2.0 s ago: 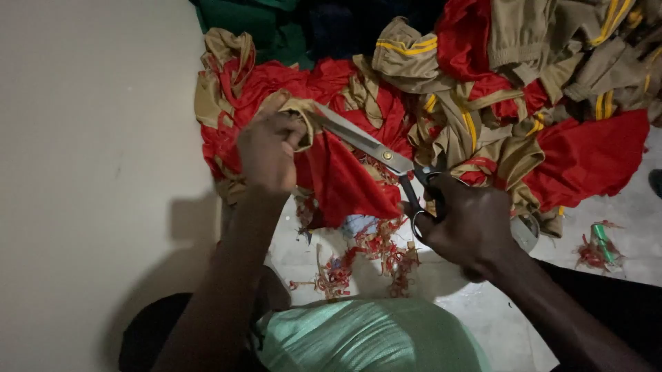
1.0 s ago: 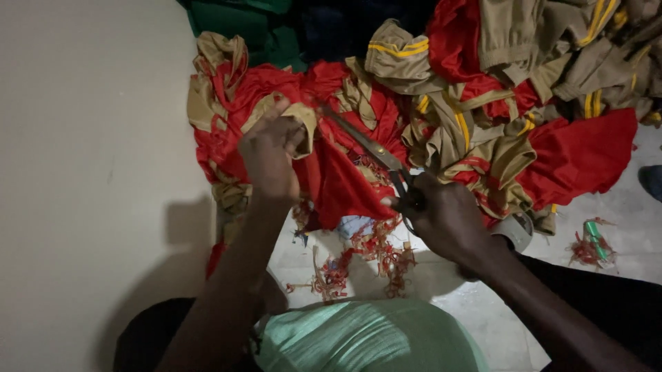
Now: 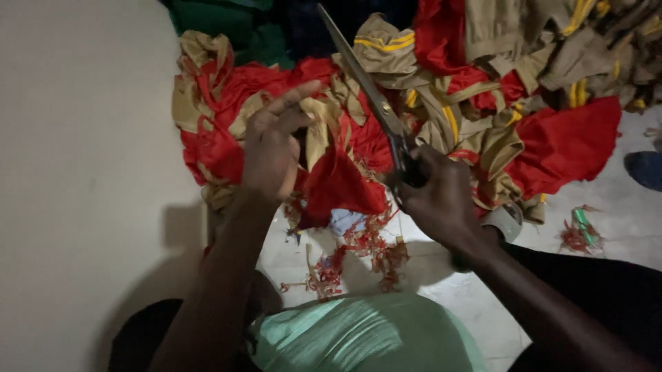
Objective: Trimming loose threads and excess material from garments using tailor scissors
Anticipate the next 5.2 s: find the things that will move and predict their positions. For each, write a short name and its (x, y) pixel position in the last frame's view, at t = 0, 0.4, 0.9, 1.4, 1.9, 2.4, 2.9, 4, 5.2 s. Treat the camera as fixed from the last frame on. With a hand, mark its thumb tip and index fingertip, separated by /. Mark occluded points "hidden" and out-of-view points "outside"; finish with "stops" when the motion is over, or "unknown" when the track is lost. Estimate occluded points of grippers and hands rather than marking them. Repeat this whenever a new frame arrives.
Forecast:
large tailor scissors with black handles: (385, 110) (403, 98) (374, 94) (378, 98) (427, 82) (429, 79) (488, 62) (424, 82) (386, 99)
red and tan garment: (331, 165) (357, 169) (348, 173) (370, 204) (357, 170) (366, 191) (385, 151) (359, 154) (341, 166)
left hand: (318, 113)/(324, 75) (335, 134)/(341, 93) (316, 144)/(337, 107) (361, 218)/(350, 186) (311, 109)/(320, 119) (351, 118)/(342, 100) (367, 172)/(373, 159) (320, 122)/(303, 119) (294, 116)/(300, 135)
right hand: (394, 182)/(401, 170) (400, 165)/(412, 138) (381, 157)/(388, 139) (373, 153)/(386, 146) (405, 129)/(427, 138) (395, 133)/(414, 133) (458, 83)/(446, 93) (398, 138)/(411, 134) (402, 157)/(408, 158)

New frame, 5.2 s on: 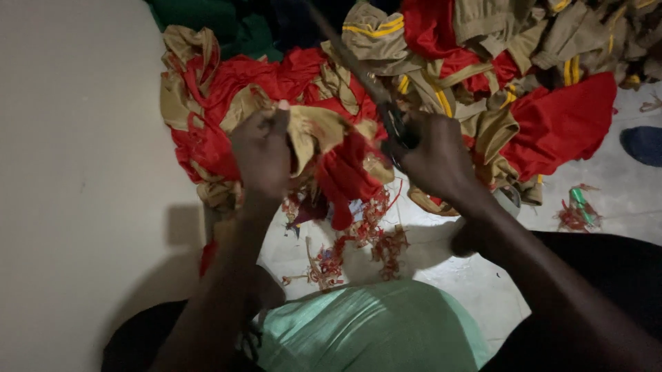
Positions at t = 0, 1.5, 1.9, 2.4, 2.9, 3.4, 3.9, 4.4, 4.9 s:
large tailor scissors with black handles: (374, 85) (341, 146) (371, 157) (345, 163) (345, 161) (343, 164) (345, 159) stops
red and tan garment: (331, 155) (302, 161) (297, 157) (297, 160) stops
left hand: (281, 105)/(288, 125) (232, 109)/(227, 119) (242, 103)/(241, 115) (221, 109)/(219, 97) (225, 107)/(222, 101) (225, 107)/(222, 98) (237, 104)/(234, 97) (231, 111)/(230, 99) (248, 111)/(248, 101)
right hand: (393, 144)/(400, 145) (377, 197)/(384, 183) (362, 205)/(391, 207) (358, 219)/(392, 196) (358, 219)/(392, 193) (366, 217)/(393, 205) (370, 210)/(391, 198) stops

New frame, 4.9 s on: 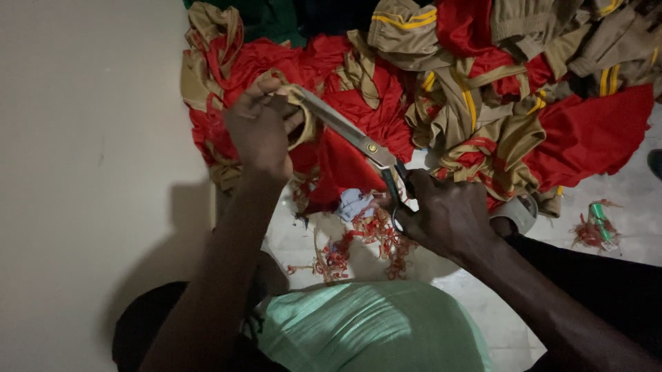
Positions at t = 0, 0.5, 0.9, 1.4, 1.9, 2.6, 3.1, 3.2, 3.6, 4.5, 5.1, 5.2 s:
red and tan garment: (327, 151) (325, 150) (327, 152) (330, 149) (339, 148) (335, 142) (340, 149) (341, 149) (343, 149) (347, 153) stops
left hand: (278, 93)/(280, 83) (288, 90)/(272, 77) (295, 117)/(284, 71) (312, 117)/(290, 59) (329, 120)/(290, 44) (302, 106)/(274, 44) (325, 107)/(294, 46) (328, 111)/(298, 49) (334, 127)/(294, 39) (327, 114)/(304, 60) (331, 128)/(293, 50) (344, 134)/(303, 52)
right hand: (399, 203)/(416, 194) (405, 213)/(417, 202) (381, 212)/(416, 208) (380, 215)/(419, 210) (376, 213)/(421, 207) (381, 209)/(416, 205) (377, 210)/(418, 204) (375, 212)/(419, 204) (376, 205)/(416, 208) (378, 212)/(418, 208) (381, 210)/(417, 211) (379, 211)/(421, 215)

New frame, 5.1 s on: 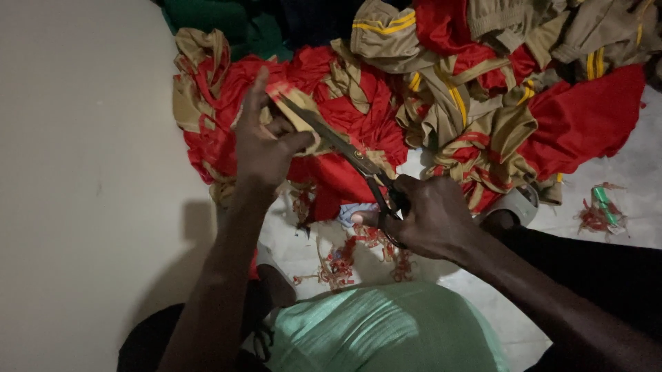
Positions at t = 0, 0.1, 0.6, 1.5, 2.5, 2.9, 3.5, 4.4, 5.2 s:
red and tan garment: (329, 163) (330, 164) (329, 160) (319, 158) (322, 158) (327, 159) (313, 152) (320, 163) (321, 164)
left hand: (307, 140)/(263, 69) (320, 146)/(272, 71) (323, 141)/(262, 60) (287, 119)/(249, 71) (308, 125)/(266, 67) (316, 137)/(268, 65) (298, 127)/(243, 65) (308, 135)/(286, 88) (319, 133)/(271, 76)

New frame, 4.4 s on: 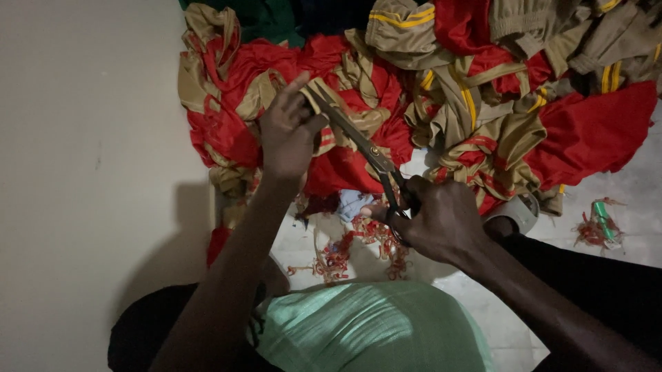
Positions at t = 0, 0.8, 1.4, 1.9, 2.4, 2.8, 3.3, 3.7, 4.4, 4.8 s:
large tailor scissors with black handles: (373, 152) (374, 151) (380, 147) (414, 94) (408, 80) (392, 94) (396, 111) (389, 130) (390, 122) (383, 135)
red and tan garment: (339, 153) (341, 154) (347, 150) (380, 159) (393, 174) (389, 181) (364, 156) (340, 142) stops
left hand: (330, 123)/(312, 73) (342, 121)/(297, 58) (342, 139)/(291, 58) (381, 157)/(372, 109) (382, 150)/(379, 148) (385, 160)/(385, 127) (335, 122)/(326, 84) (297, 98)/(280, 71) (313, 101)/(291, 63) (289, 94)/(281, 74)
right hand: (373, 211)/(411, 213) (375, 211)/(413, 212) (386, 203)/(412, 210) (393, 166)/(415, 152) (415, 149)/(426, 145) (414, 159)/(424, 149) (432, 164)/(445, 146) (432, 179)/(445, 162) (425, 183)/(434, 164) (427, 186)/(442, 172)

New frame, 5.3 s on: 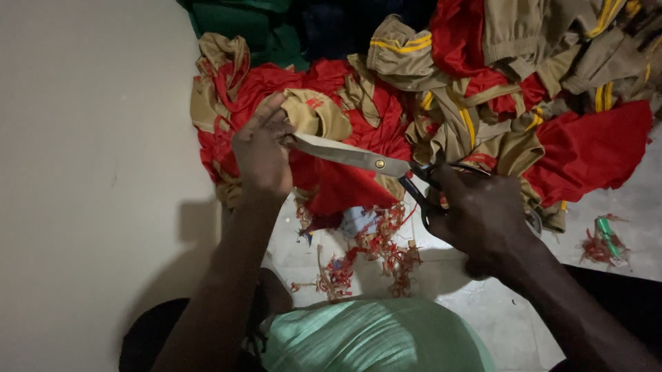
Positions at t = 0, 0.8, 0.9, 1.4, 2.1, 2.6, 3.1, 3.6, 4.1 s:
large tailor scissors with black handles: (379, 163) (384, 152) (381, 151) (385, 143) (437, 64) (569, 21) (512, 16) outside (462, 69)
red and tan garment: (336, 163) (332, 159) (333, 158) (340, 157) (394, 163) (455, 150) (455, 167) (467, 170) (378, 186)
left hand: (285, 118)/(280, 95) (293, 121)/(276, 100) (289, 125)/(277, 103) (297, 130)/(276, 103) (396, 125)/(377, 100) (367, 196)/(366, 193) (416, 212)/(427, 169) (353, 228)/(355, 221) (380, 125)/(393, 138)
right hand: (426, 207)/(439, 184) (421, 200)/(438, 177) (415, 201)/(437, 179) (426, 186)/(437, 181) (420, 138)/(426, 118) (521, 93)/(515, 81) (474, 100)/(497, 111) (611, 51)/(639, 55) (449, 136)/(459, 130)

